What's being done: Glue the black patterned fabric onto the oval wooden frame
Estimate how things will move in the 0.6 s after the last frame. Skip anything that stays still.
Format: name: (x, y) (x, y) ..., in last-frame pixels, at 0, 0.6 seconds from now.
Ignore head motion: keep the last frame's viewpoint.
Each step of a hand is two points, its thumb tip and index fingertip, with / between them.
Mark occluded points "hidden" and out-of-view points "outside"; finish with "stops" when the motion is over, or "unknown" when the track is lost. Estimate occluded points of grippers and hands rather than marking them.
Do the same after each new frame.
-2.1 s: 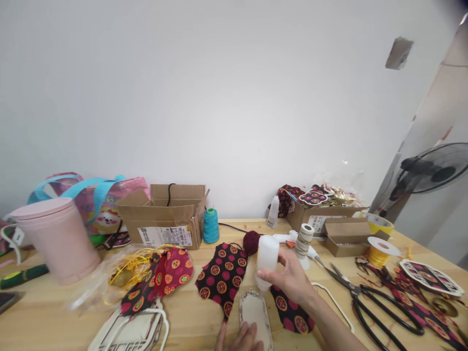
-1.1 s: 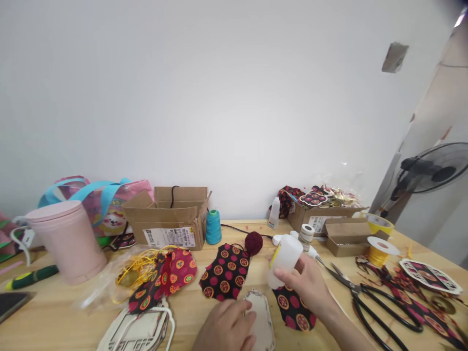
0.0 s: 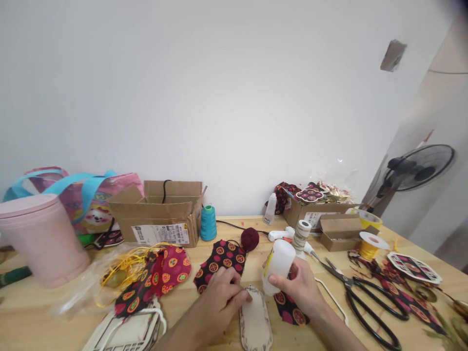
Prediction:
white glue bottle with yellow label: (278, 266) (280, 277)
right hand: (268, 278)/(271, 272) (272, 288)/(272, 279)

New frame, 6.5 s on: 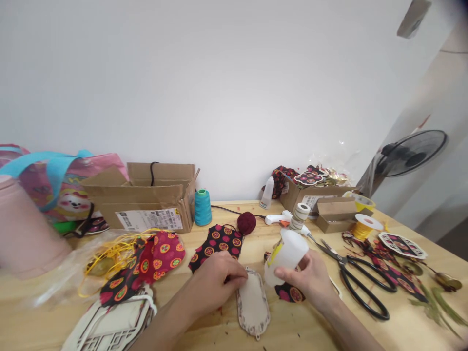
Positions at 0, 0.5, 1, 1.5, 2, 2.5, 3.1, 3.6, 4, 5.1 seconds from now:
white glue bottle with yellow label: (285, 257) (287, 281) (296, 292) (291, 296) (279, 294) (275, 290) (267, 276) (266, 274) (276, 288) (268, 279)
left hand: (245, 277)/(252, 288) (248, 279)/(253, 291) (247, 279)/(253, 288) (245, 278)/(252, 284) (239, 268)/(250, 246) (239, 269)/(248, 246) (239, 268)/(248, 245) (239, 269)/(247, 245) (240, 269)/(247, 245) (268, 294)/(277, 251)
right hand: (275, 275)/(277, 264) (280, 306)/(278, 277) (283, 313)/(282, 283) (272, 319)/(273, 287) (262, 329)/(262, 287) (253, 321)/(251, 281) (249, 302)/(253, 275) (251, 303)/(253, 278) (262, 323)/(259, 285) (280, 249)/(263, 267)

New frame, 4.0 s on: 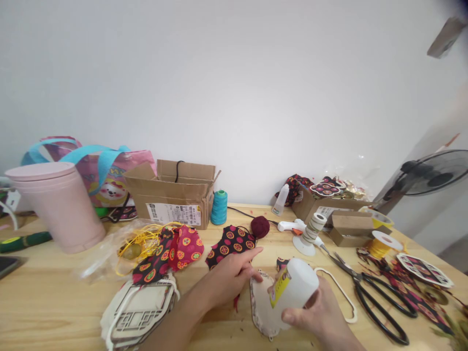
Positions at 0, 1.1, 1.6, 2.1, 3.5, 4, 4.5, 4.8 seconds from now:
white glue bottle with yellow label: (292, 291) (287, 282) (276, 225) (280, 224) stops
black patterned fabric piece: (282, 265) (282, 265) (282, 265) (282, 265) hidden hidden (271, 309) (272, 302)
left hand: (256, 268)/(263, 246) (287, 294)/(297, 255) (290, 228)/(280, 219) (287, 227)/(276, 205) unknown
right hand: (284, 318)/(277, 284) (298, 253)/(281, 268) unknown

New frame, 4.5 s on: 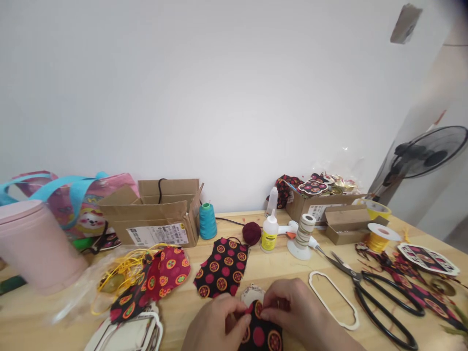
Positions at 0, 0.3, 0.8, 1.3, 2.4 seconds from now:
black patterned fabric piece: (260, 331) (261, 323) (259, 318) (258, 317) (259, 324)
right hand: (263, 313)/(262, 314) (257, 299)/(259, 295) (256, 291)/(255, 280) (258, 284)/(258, 276) outside/(252, 301)

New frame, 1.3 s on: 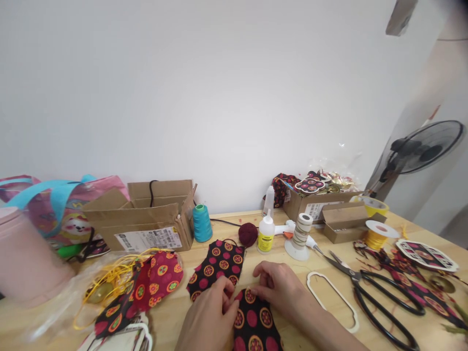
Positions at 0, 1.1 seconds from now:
left hand: (230, 301)/(234, 300) (239, 326)/(254, 302)
right hand: (255, 288)/(254, 279) outside/(248, 307)

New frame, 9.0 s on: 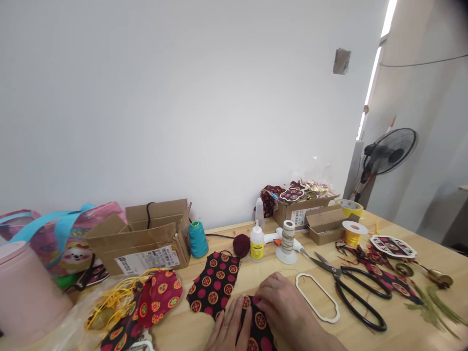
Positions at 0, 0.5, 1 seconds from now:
right hand: (261, 300)/(257, 305) (266, 282)/(264, 289) (255, 300)/(256, 303)

